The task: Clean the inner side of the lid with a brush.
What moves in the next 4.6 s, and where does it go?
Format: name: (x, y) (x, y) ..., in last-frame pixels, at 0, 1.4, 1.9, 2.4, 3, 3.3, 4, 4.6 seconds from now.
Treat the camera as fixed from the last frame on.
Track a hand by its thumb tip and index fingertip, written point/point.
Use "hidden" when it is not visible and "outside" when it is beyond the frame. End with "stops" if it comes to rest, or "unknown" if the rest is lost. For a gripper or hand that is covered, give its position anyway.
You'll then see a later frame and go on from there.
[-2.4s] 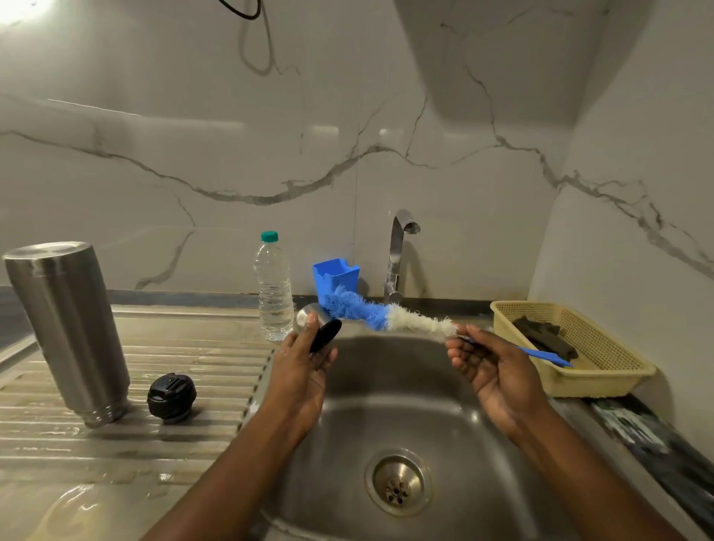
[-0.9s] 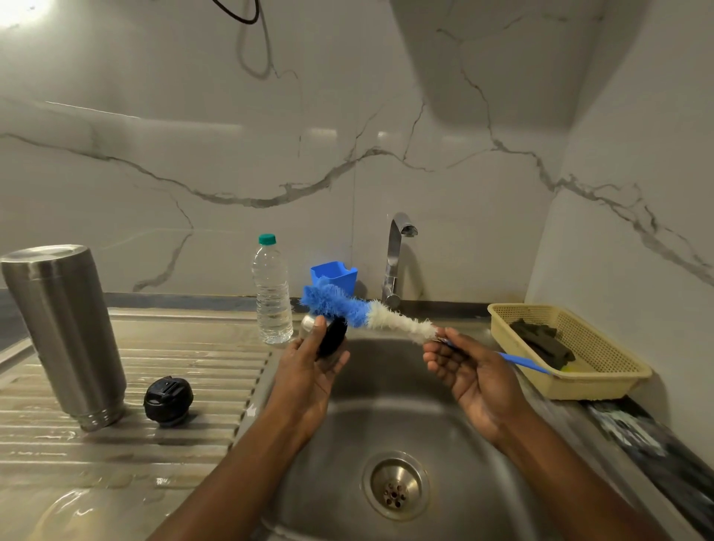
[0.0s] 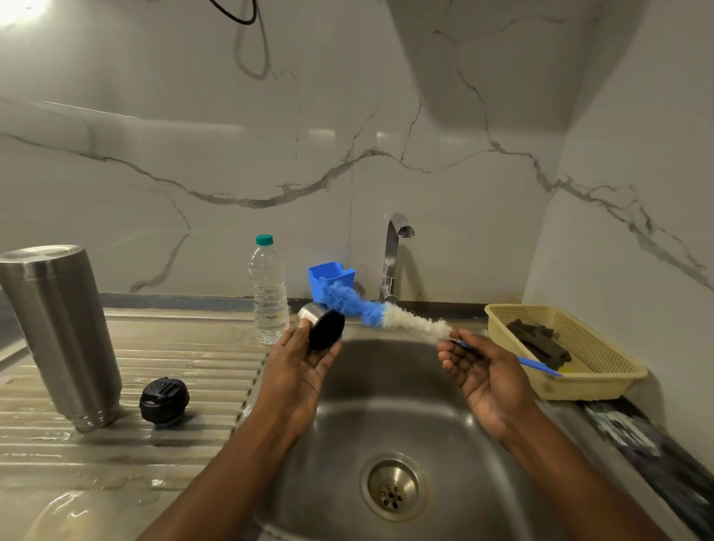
blue and white bottle brush: (422, 326) (415, 338) (412, 344) (411, 348) (413, 346) (414, 347) (410, 348) (415, 337)
right hand: (461, 334)/(447, 333) (457, 334)/(440, 337) (450, 340)/(428, 344) (448, 342)/(426, 345) (453, 342)/(433, 344) (453, 341)/(433, 342) (442, 342)/(424, 342) (451, 335)/(433, 331)

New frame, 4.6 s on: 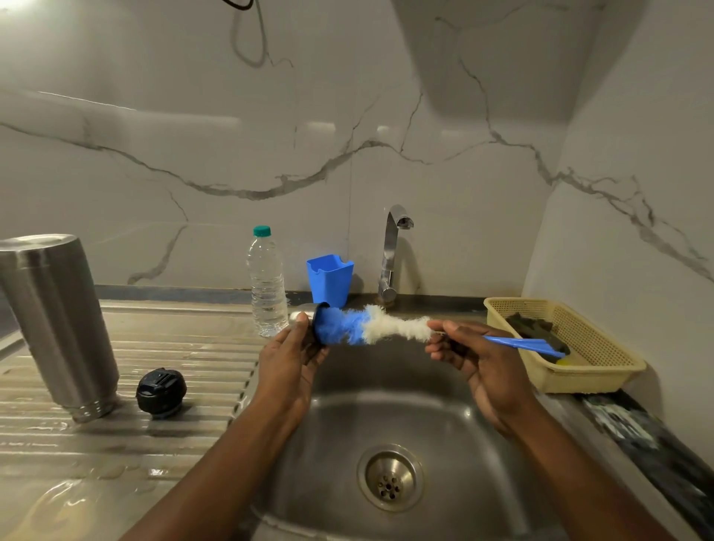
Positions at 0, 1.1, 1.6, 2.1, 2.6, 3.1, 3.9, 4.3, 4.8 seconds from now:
right hand: (450, 327)/(431, 323) (449, 330)/(427, 329) (448, 325)/(427, 328) (459, 313)/(438, 323) (453, 315)/(428, 327) (451, 313)/(426, 330) (459, 312)/(433, 326) (449, 319)/(424, 331) (451, 313)/(426, 326)

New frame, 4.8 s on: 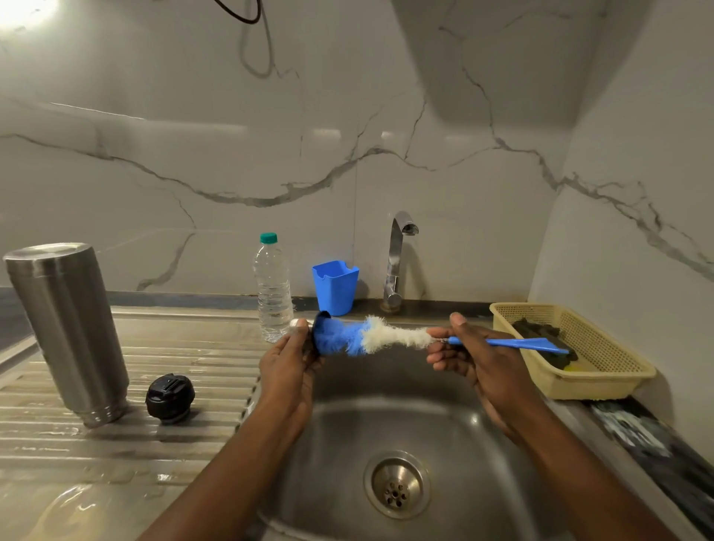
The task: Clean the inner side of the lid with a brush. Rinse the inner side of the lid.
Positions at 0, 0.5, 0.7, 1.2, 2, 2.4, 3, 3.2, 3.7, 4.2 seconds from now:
blue and white bottle brush: (415, 338) (446, 321) (431, 287) (350, 215) (344, 244) stops
steel cup lid with black lining: (310, 330) (305, 333) (312, 331) (315, 331) (316, 331) (326, 334) (377, 341) (400, 333) (413, 330) (412, 340)
left hand: (305, 323)/(315, 325) (295, 325)/(304, 328) (302, 325)/(310, 326) (304, 322)/(316, 325) (304, 322)/(315, 326) (316, 326)/(326, 328) (386, 341)/(376, 329) (410, 327)/(391, 320) (401, 277)/(399, 281) (387, 295)/(394, 297)
right hand: (457, 319)/(432, 332) (496, 297)/(466, 313) (472, 256)/(447, 276) (361, 174)/(358, 198) (347, 200)/(365, 200) (382, 282)/(381, 283) (383, 363)/(386, 322) (387, 348)/(403, 316) (400, 336)/(418, 313) (396, 348)/(417, 327)

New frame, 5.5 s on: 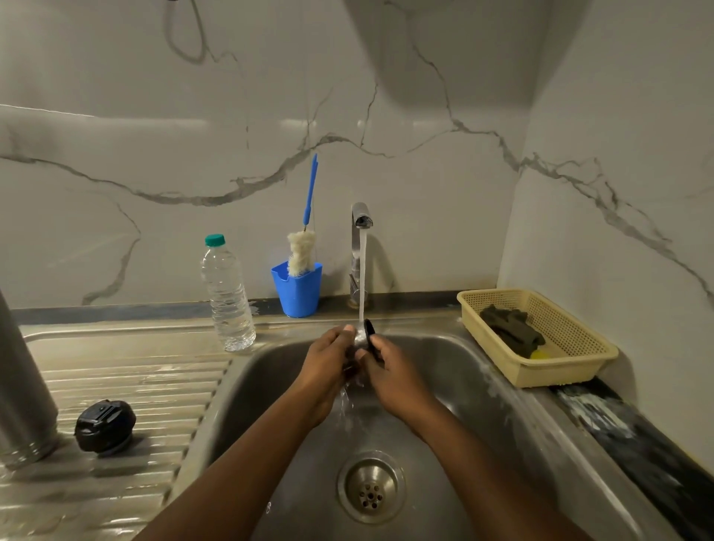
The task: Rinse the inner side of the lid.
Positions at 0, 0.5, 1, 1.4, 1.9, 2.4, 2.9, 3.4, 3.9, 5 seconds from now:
steel cup lid with black lining: (361, 344) (358, 342) (357, 343) (361, 352) (358, 363) (357, 363) (357, 361) (363, 356) stops
left hand: (349, 330)/(361, 331) (344, 325)/(363, 333) (342, 325)/(361, 335) (347, 334)/(366, 346) (353, 339)/(367, 345) (357, 339)/(371, 348) (351, 343)/(369, 348) (349, 340)/(366, 346) (354, 337)/(357, 354) (345, 347)/(347, 333)
right hand: (360, 349)/(352, 335) (351, 355)/(346, 355) (344, 366)/(341, 339) (350, 375)/(349, 346) (354, 355)/(347, 353) (346, 375)/(343, 348) (346, 373)/(342, 352) (354, 355)/(356, 351) (363, 368)/(368, 326) (359, 352)/(367, 332)

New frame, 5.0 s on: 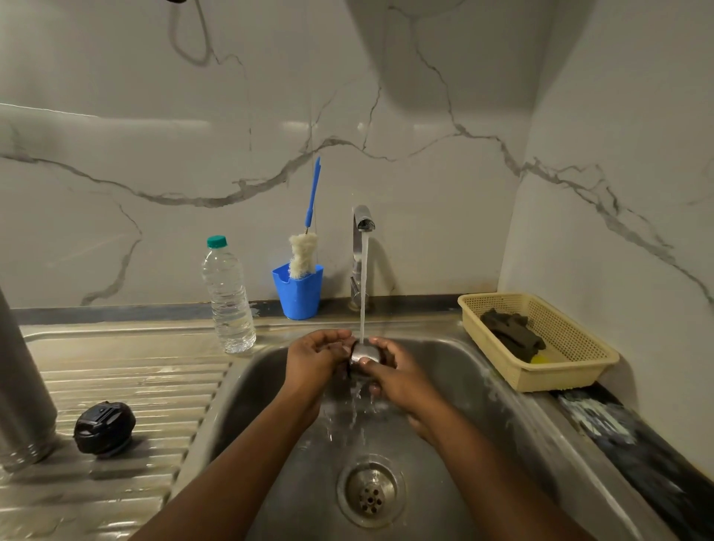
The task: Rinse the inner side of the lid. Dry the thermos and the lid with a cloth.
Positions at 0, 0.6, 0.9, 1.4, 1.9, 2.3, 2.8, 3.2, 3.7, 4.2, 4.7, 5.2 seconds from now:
steel cup lid with black lining: (365, 357) (365, 358) (368, 355) (398, 337) (398, 336) (369, 336) (233, 354) (173, 387) stops
olive green cloth: (513, 334) (513, 334) (513, 334) (513, 334) (513, 334) (513, 334) (513, 334) (513, 334) (513, 334) (512, 333) (510, 302) (415, 282)
left hand: (346, 350)/(348, 336) (344, 352)/(345, 343) (327, 342)/(331, 337) (340, 301)/(344, 287) (351, 296)/(358, 282) (382, 346)/(368, 329) (244, 353)/(228, 339) (191, 375)/(173, 366) (251, 328)/(238, 306) (333, 380)/(325, 364) (308, 389)/(303, 368) (152, 352)/(146, 328)
right hand: (360, 355)/(368, 335) (348, 373)/(363, 340) (353, 367)/(371, 337) (384, 338)/(403, 319) (379, 345)/(405, 313) (355, 359)/(373, 319) (330, 379)/(333, 347) (330, 388)/(325, 372) (340, 346)/(334, 333) (494, 310)/(497, 303) (510, 299)/(529, 299) (436, 247)/(422, 254)

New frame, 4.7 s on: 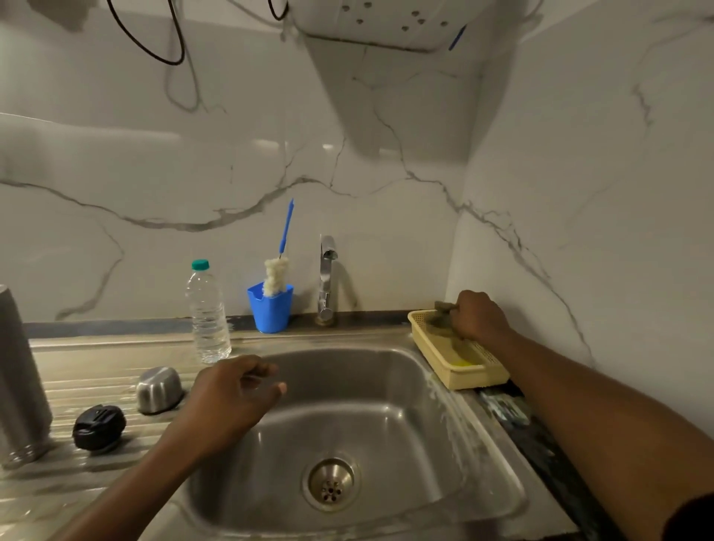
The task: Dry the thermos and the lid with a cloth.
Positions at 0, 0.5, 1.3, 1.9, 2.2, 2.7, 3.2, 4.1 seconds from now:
stainless steel thermos: (17, 379) (17, 379) outside (150, 296) (283, 323) (320, 382) (319, 386) (305, 392)
olive green cloth: (448, 317) (366, 302) (290, 372) (334, 345) (354, 340) (326, 347) (330, 351) (321, 339)
left hand: (280, 387)/(276, 371) (159, 357)/(154, 338) (18, 369)/outside (183, 302)/(135, 253) (302, 337)/(275, 294) (333, 391)/(318, 340) (336, 393)/(322, 344) (325, 382)/(318, 349)
right hand: (446, 314)/(461, 315) (381, 275)/(371, 281) (298, 365)/(291, 334) (342, 341)/(341, 314) (360, 336)/(361, 310) (335, 342)/(325, 313) (339, 346)/(331, 313) (322, 356)/(316, 329)

